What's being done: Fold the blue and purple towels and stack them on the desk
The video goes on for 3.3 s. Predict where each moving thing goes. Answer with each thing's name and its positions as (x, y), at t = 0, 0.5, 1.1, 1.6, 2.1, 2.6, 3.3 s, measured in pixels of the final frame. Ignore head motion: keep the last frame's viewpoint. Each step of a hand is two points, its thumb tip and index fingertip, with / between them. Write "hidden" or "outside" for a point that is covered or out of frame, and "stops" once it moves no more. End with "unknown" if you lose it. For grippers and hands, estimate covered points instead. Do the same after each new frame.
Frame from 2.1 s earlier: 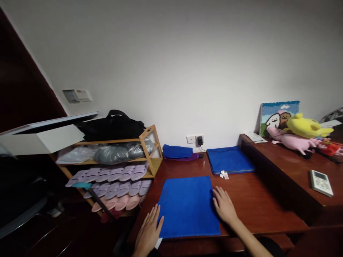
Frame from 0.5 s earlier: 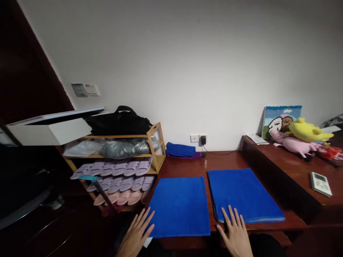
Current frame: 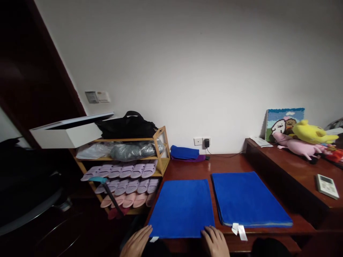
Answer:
blue folded towel: (183, 208) (194, 222) (252, 171) (250, 186) (248, 195) (249, 192) (249, 192)
left hand: (143, 240)/(155, 230) (148, 194)/(152, 187) (213, 149)/(212, 150) (226, 201)/(228, 203) (225, 222)/(230, 219) (245, 203)/(242, 192) (229, 186)/(227, 181)
right hand: (209, 239)/(199, 231) (244, 193)/(235, 184) (277, 145)/(272, 145) (284, 199)/(279, 199) (287, 220)/(281, 217) (257, 198)/(255, 189) (249, 176)/(248, 171)

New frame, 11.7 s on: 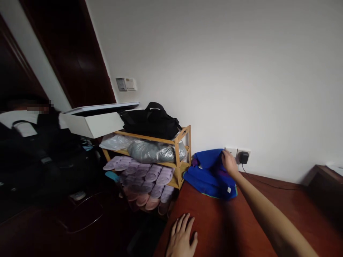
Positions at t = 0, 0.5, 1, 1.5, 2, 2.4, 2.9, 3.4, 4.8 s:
blue towel with white tag: (210, 158) outside hidden hidden hidden hidden outside outside hidden
left hand: (191, 233)/(194, 217) (195, 235)/(197, 222) outside outside outside outside outside outside unknown
right hand: (224, 155)/(221, 150) (338, 201)/(314, 199) outside unknown

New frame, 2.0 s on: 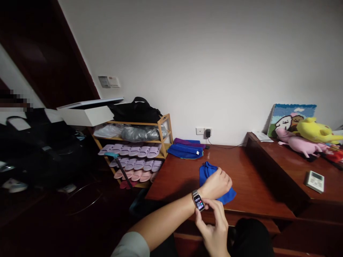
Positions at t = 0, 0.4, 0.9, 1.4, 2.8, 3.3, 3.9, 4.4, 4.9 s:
blue towel with white tag: (214, 178) (214, 178) (217, 182) (214, 185) (192, 201) (213, 192) (207, 170) (206, 180) (203, 182)
left hand: (228, 184)/(227, 180) (223, 186)/(223, 183) (206, 201)/(208, 193) (187, 185)/(189, 186) unknown
right hand: (201, 210)/(203, 202) (205, 207)/(205, 199) (213, 205)/(214, 201) (243, 185)/(242, 183) (279, 221)/(282, 217) (276, 188)/(275, 187) (260, 184)/(259, 182) (256, 204)/(258, 204) (244, 180)/(242, 180)

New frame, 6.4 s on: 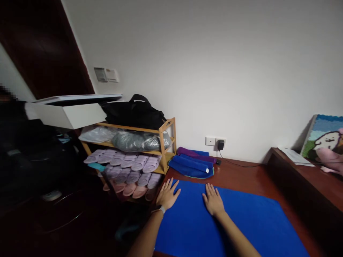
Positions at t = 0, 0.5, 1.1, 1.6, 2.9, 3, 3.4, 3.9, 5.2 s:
left hand: (180, 189)/(178, 180) (179, 188)/(178, 178) (180, 188)/(178, 179) (179, 187)/(178, 179) (187, 193)/(187, 185) (179, 198)/(179, 189) (172, 206)/(173, 194) (173, 206)/(173, 193) outside
right hand: (202, 193)/(205, 184) (272, 205)/(276, 198) (227, 195)/(227, 185) (242, 203)/(242, 193) (276, 205)/(276, 197) (276, 206)/(277, 198) (240, 205)/(242, 194) (263, 236)/(265, 221) (281, 206)/(274, 198)

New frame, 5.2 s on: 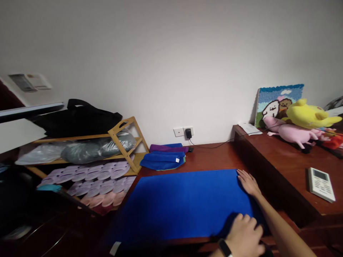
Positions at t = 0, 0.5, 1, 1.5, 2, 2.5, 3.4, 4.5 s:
blue towel with white tag: (189, 203) (189, 205) (177, 206) (164, 211) (164, 212) (156, 208) (202, 202) (188, 202)
left hand: (267, 249)/(259, 233) (264, 236)/(265, 231) (191, 224)/(195, 207) (99, 249)/(104, 249) (105, 248)/(112, 235) (83, 233)/(99, 221) (164, 234)/(172, 229) (151, 239)/(150, 238)
right hand: (239, 176)/(236, 171) (240, 174)/(237, 171) (210, 164)/(210, 165) (140, 182)/(138, 182) (140, 184)/(138, 185) (159, 169)/(160, 167) (188, 152)/(186, 149) (204, 202)/(209, 190)

